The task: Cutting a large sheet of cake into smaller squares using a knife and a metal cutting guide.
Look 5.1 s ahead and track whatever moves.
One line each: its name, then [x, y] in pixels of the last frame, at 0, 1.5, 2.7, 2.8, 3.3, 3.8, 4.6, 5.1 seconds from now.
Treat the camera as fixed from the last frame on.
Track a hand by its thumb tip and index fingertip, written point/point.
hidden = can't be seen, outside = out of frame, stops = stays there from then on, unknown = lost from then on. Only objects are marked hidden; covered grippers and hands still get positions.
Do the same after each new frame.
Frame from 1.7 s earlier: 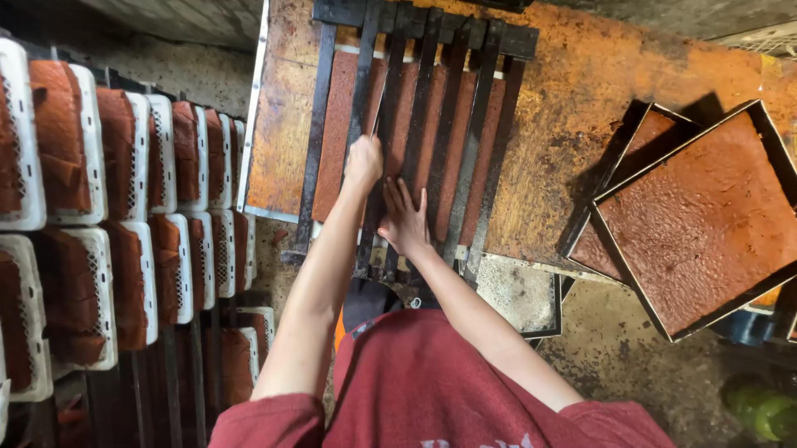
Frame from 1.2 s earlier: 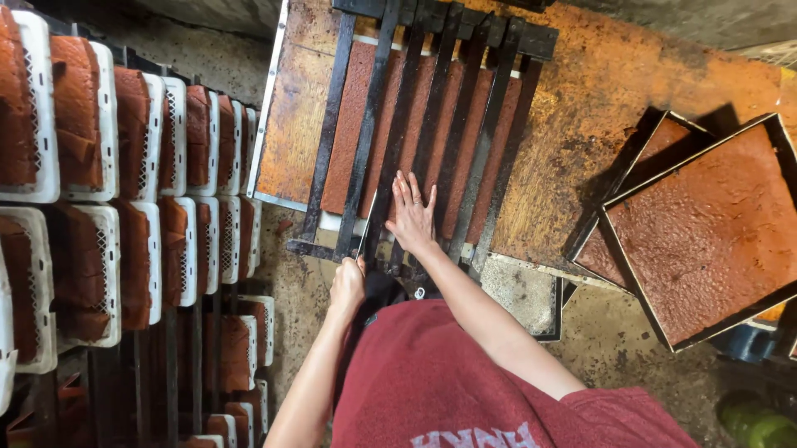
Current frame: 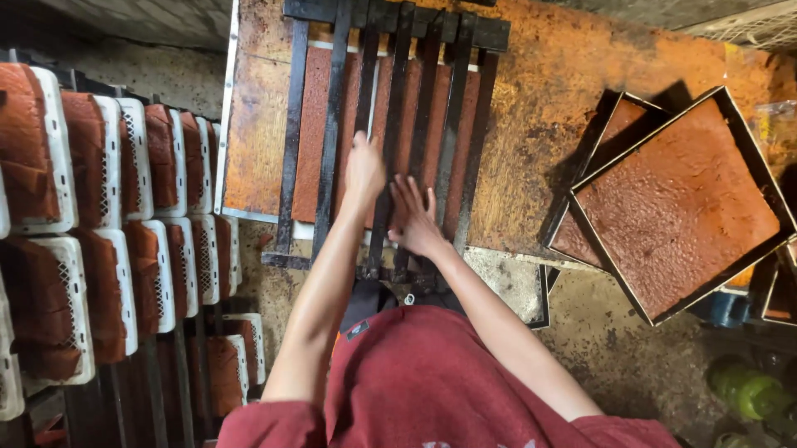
black-handled knife: [371, 115] [357, 278] [410, 130] [404, 160] [385, 276] [382, 280] [437, 99] [419, 221]
left hand: [378, 149]/[375, 148] [351, 302]/[347, 316] [412, 148]/[402, 137] [414, 192]/[403, 186] [382, 298]/[377, 312] [377, 304]/[374, 317] [443, 151]/[433, 133] [418, 242]/[412, 254]
right hand: [391, 233]/[391, 184] [386, 233]/[389, 186] [414, 241]/[421, 194] [415, 245]/[421, 195] [410, 241]/[416, 195] [413, 236]/[418, 192] [441, 249]/[450, 196] [437, 248]/[445, 198]

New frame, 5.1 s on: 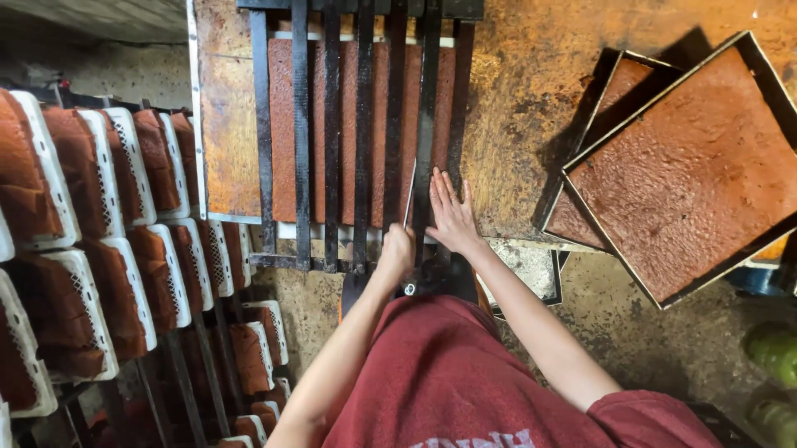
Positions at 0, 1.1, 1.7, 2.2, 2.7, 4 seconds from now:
black-handled knife: [408, 203] [373, 284] [159, 269] [32, 251] [170, 127] [166, 136]
seven-bar metal cutting guide: [361, 132] [361, 132] [361, 126] [273, 126] outside outside
left hand: [407, 225]/[404, 237] [386, 297]/[382, 318] [223, 269]/[235, 282] [125, 264]/[139, 282] [239, 163]/[221, 164] [276, 171]/[272, 178]
right hand: [426, 230]/[429, 179] [426, 224]/[429, 175] [363, 275]/[324, 265] [358, 253]/[286, 244] outside [442, 150]/[460, 161]

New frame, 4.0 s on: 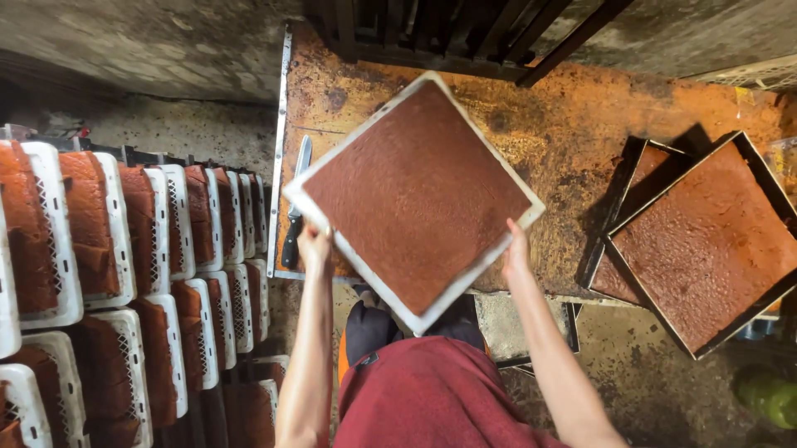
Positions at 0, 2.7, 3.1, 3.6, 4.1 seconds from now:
five-bar metal cutting guide: hidden hidden [395, 183] [378, 216] [390, 202]
right hand: [507, 214]/[514, 222] [527, 0]/[435, 27] [527, 162]/[512, 167] [459, 254]/[464, 244] [453, 260]/[457, 255]

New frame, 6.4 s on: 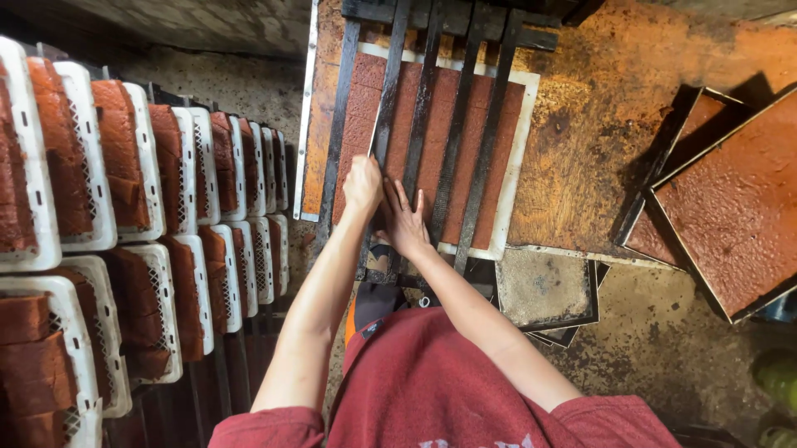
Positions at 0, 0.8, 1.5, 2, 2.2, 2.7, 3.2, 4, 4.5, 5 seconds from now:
black-handled knife: [374, 139] [354, 256] [343, 276] [414, 89] [416, 75] [401, 157] [381, 252] [386, 248] [392, 219] [404, 212]
left hand: [373, 159]/[364, 166] [345, 286]/[341, 296] [343, 303]/[334, 312] [412, 127]/[405, 119] [413, 106]/[408, 104] [399, 177]/[388, 180] [376, 281]/[371, 289] [377, 281]/[373, 288] [393, 245]/[386, 252] [454, 107]/[445, 101]
right hand: [379, 229]/[379, 190] [376, 231]/[376, 184] [375, 232]/[377, 182] [409, 243]/[417, 185] [406, 240]/[415, 186] [411, 237]/[413, 192] [405, 238]/[411, 189] [402, 235]/[410, 189] [426, 237]/[431, 184] [436, 239]/[450, 188]

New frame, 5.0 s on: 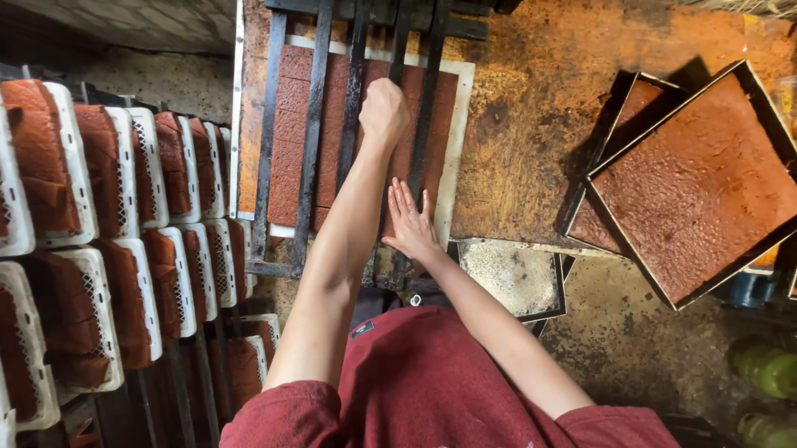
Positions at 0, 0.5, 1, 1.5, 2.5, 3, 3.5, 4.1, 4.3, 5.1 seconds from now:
black-handled knife: [344, 211] [357, 204] [370, 197] [365, 237] [408, 116] [405, 151] [402, 185] [390, 269] [386, 278] [380, 286]
left hand: [391, 104]/[383, 97] [382, 108]/[374, 101] [367, 222]/[360, 228] [356, 274]/[354, 270] [404, 149]/[399, 148] [418, 123]/[405, 115] [399, 217]/[392, 222] [385, 302]/[381, 310] [382, 306]/[381, 314] [376, 313]/[373, 323]
right hand: [381, 238]/[389, 186] [380, 241]/[387, 188] [386, 234]/[386, 192] [378, 238]/[385, 190] [413, 251]/[417, 195] [410, 246]/[418, 196] [419, 237]/[414, 200] [408, 247]/[416, 201] stops

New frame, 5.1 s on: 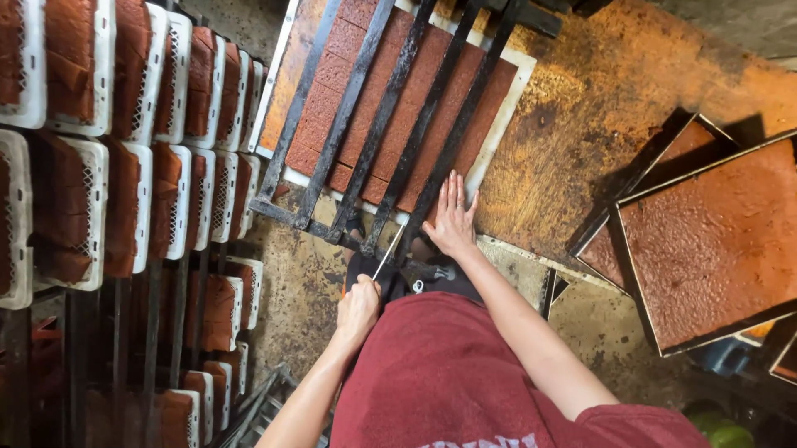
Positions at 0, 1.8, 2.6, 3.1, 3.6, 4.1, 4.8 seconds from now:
black-handled knife: [386, 256] [199, 126] [245, 104] [288, 101] [310, 67] [297, 88] [280, 117]
five-bar metal cutting guide: [384, 112] hidden outside stops
cake sheet on white board: [398, 107] [398, 107] [398, 107] [402, 115] [411, 121] [430, 103] [412, 120]
left hand: [376, 282]/[369, 291] [212, 165]/[220, 185] [250, 143]/[254, 160] [294, 131]/[283, 130] [314, 98]/[304, 113] [316, 125]/[299, 113] [309, 147]/[295, 146]

